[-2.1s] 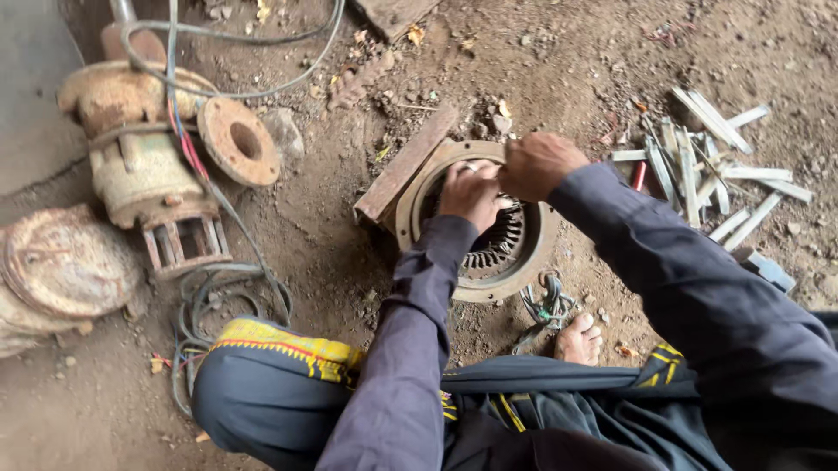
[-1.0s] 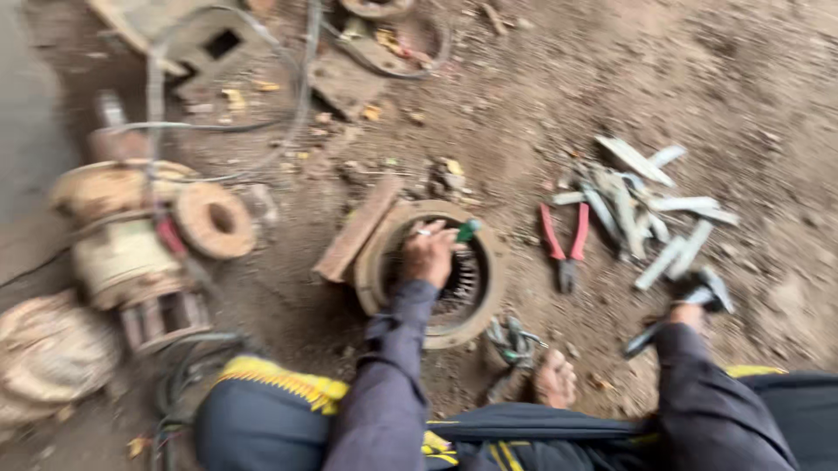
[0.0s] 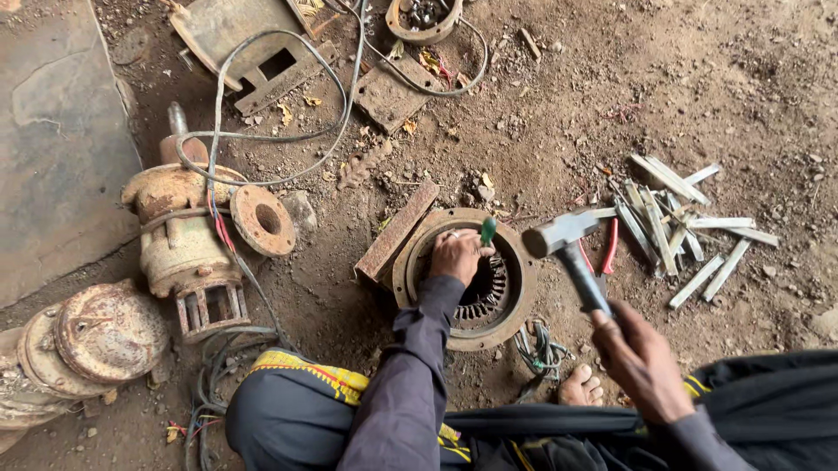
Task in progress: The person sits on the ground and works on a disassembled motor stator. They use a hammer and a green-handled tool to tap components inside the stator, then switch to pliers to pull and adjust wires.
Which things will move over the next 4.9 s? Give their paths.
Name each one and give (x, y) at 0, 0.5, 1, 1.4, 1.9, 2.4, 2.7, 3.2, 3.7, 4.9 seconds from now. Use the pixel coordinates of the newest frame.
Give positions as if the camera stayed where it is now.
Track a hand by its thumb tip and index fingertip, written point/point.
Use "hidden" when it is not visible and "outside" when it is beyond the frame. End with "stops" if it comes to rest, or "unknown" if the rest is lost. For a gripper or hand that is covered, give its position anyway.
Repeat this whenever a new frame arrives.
steel-headed hammer: (574, 262) (595, 303) (608, 319) (602, 322) (599, 325) (570, 273) (513, 256) (508, 252) (509, 252) (599, 303)
green-handled screwdriver: (487, 238) (481, 219) (481, 229) (480, 228) (480, 232) (486, 235) hidden hidden hidden (449, 240)
right hand: (600, 320)/(590, 317) (621, 360)/(613, 362) (633, 374)/(623, 371) (628, 377)/(624, 374) (623, 380)/(620, 380) (599, 340)/(602, 332) (545, 301)/(548, 288) (539, 299)/(547, 280) (537, 300)/(543, 282) (624, 363)/(621, 350)

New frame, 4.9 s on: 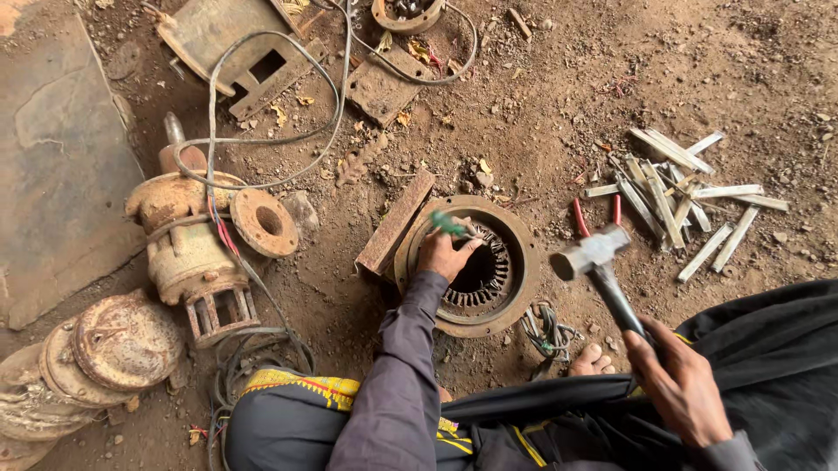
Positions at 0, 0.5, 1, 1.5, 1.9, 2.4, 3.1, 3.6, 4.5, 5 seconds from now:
steel-headed hammer: (604, 279) (619, 295) (590, 293) (501, 263) (508, 257) (571, 272) (644, 310) (647, 319) stops
green-handled screwdriver: (450, 228) (459, 236) (466, 240) (462, 242) (460, 243) (456, 244) (446, 238) (460, 243) (459, 249) (461, 250)
left hand: (478, 242)/(468, 231) (477, 241)/(472, 227) (473, 237)/(474, 222) (470, 248)/(473, 235) (471, 246)/(472, 235) (475, 243)/(471, 236) (457, 239)/(453, 226) (469, 241)/(459, 227) (474, 248)/(460, 235) (478, 250)/(461, 238)
right hand: (632, 338)/(630, 325) (645, 356)/(648, 337) (618, 348)/(624, 334) (539, 303)/(544, 277) (542, 300)/(548, 280) (605, 326)/(609, 307) (671, 369)/(669, 358) (675, 378)/(675, 367) (673, 376)/(673, 366) (667, 373)/(672, 367)

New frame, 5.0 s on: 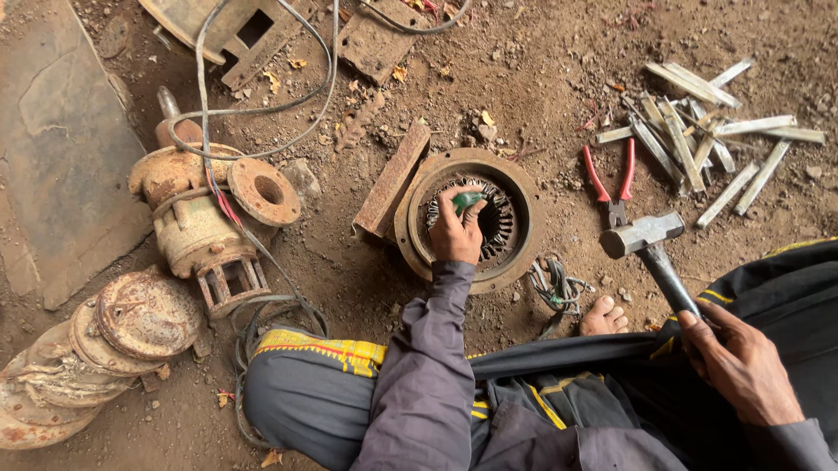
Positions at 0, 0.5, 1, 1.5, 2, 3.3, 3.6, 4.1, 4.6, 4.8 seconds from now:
steel-headed hammer: (656, 260) (651, 263) (652, 261) (649, 259) (570, 218) (578, 204) (573, 205) (485, 203) (542, 201) (638, 217)
green-handled screwdriver: (465, 203) (467, 207) (461, 200) (471, 202) (492, 193) (471, 204) (475, 205) (466, 201) (457, 197) (439, 189)
left hand: (482, 201)/(464, 189) (481, 202)/(467, 191) (477, 198)/(460, 187) (487, 199)/(473, 186) (498, 195)/(490, 179) (484, 200)/(475, 188) (488, 201)/(479, 188) (487, 207)/(480, 206) (466, 197)/(458, 184) (452, 188)/(446, 178)
right hand: (683, 313)/(689, 309) (679, 316)/(687, 308) (680, 315)/(689, 308) (681, 316)/(683, 306) (610, 283)/(612, 259) (615, 258)/(622, 241) (614, 259)/(619, 243) (531, 246)/(534, 214) (588, 253)/(590, 230) (669, 275)/(664, 278)

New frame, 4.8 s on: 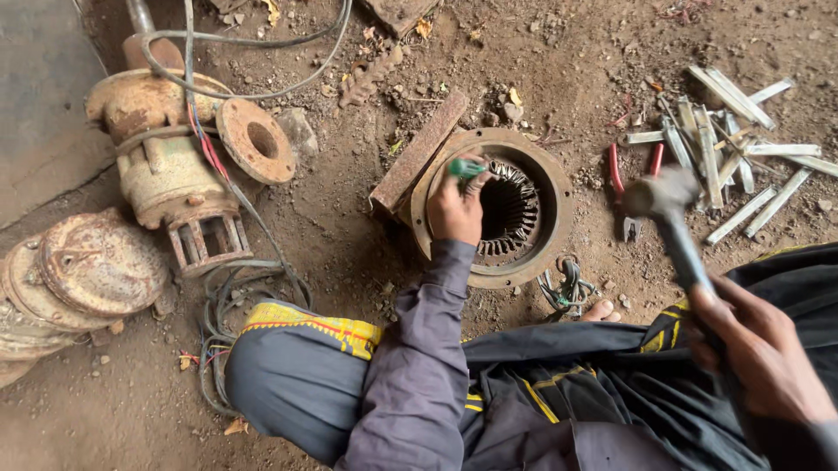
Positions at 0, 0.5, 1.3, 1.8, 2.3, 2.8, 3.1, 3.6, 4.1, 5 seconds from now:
steel-headed hammer: (674, 233) (726, 299) (702, 280) (555, 191) (581, 192) (747, 314) (755, 323) (741, 335) (712, 229) (622, 179)
green-handled screwdriver: (466, 170) (486, 185) (496, 181) (494, 176) (493, 170) (491, 163) (492, 165) (522, 154) (532, 163) (510, 148)
left hand: (480, 171)/(476, 160) (499, 184)/(491, 170) (507, 181)/(500, 162) (497, 179)/(490, 175) (494, 169)/(489, 159) (507, 170)/(491, 151) (509, 173)/(497, 155) (527, 166)/(518, 142) (541, 173)/(536, 151) (524, 164)/(511, 144)
right hand: (699, 299)/(687, 298) (740, 365)/(719, 359) (723, 352)/(707, 339) (592, 244)/(595, 223) (632, 258)/(622, 245) (711, 321)/(695, 323) (721, 328)/(708, 336) (705, 340)/(687, 345) (715, 257)/(686, 248) (622, 203)/(633, 178)

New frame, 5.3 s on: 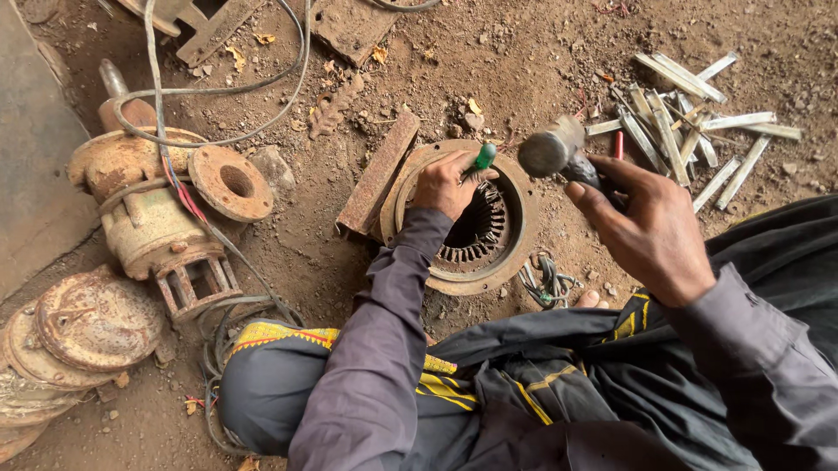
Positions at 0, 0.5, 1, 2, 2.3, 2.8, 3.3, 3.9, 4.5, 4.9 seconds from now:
steel-headed hammer: (577, 167) (523, 165) (610, 210) (631, 243) (629, 251) (631, 252) (631, 252) (627, 249) (488, 162) (497, 151)
green-handled screwdriver: (481, 161) (478, 170) (476, 180) (401, 135) (434, 176) (435, 167) (441, 172) (449, 174) hidden hidden
left hand: (494, 175)/(477, 155) (485, 181)/(482, 166) (486, 188)/(479, 168) (418, 144)/(417, 132) (445, 182)/(438, 168) (446, 172)/(439, 160) (452, 176)/(443, 162) (453, 180)/(440, 160) (452, 181)/(440, 180) (448, 168)/(449, 162)
right hand: (576, 190)/(586, 164) (523, 183)/(538, 152) (614, 228)/(613, 213) (636, 256)/(627, 250) (635, 264)/(629, 261) (638, 267)/(633, 262) (637, 269)/(633, 262) (632, 262)/(633, 252) (495, 182)/(499, 145) (500, 175)/(508, 146)

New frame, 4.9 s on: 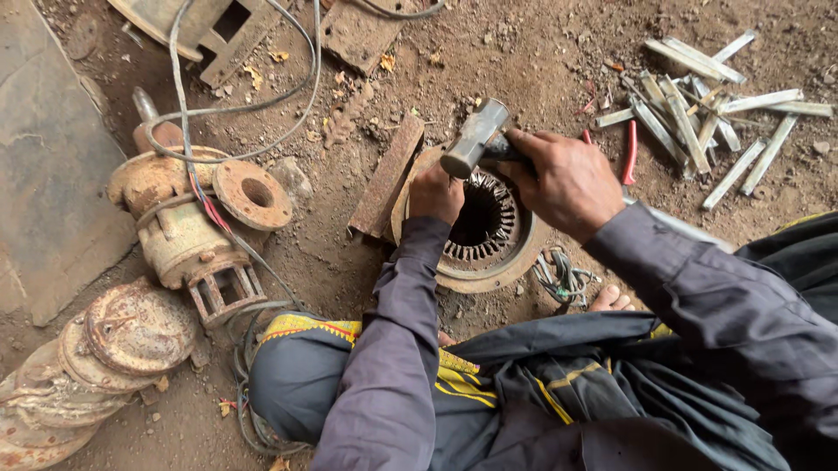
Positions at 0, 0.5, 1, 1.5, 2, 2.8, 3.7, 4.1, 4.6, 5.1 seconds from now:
steel-headed hammer: (499, 148) (509, 136) (501, 142) (509, 138) (499, 151) (499, 149) (515, 120) (513, 116) (519, 118) (650, 199)
left hand: (457, 168)/(458, 162) (467, 165)/(462, 152) (477, 171)/(466, 164) (462, 177)/(463, 165) (458, 168)/(456, 168) (468, 174)/(463, 163) (475, 171)/(465, 155) (470, 174)/(468, 152) (474, 169)/(469, 151) (467, 170)/(463, 154)
right hand: (503, 171)/(511, 142) (510, 158)/(519, 125) (501, 164)/(515, 126) (510, 164)/(524, 124) (503, 167)/(513, 130) (499, 162)/(508, 128) (523, 139)/(530, 112) (522, 137)/(532, 109) (527, 147)/(538, 112) (648, 221)/(663, 186)

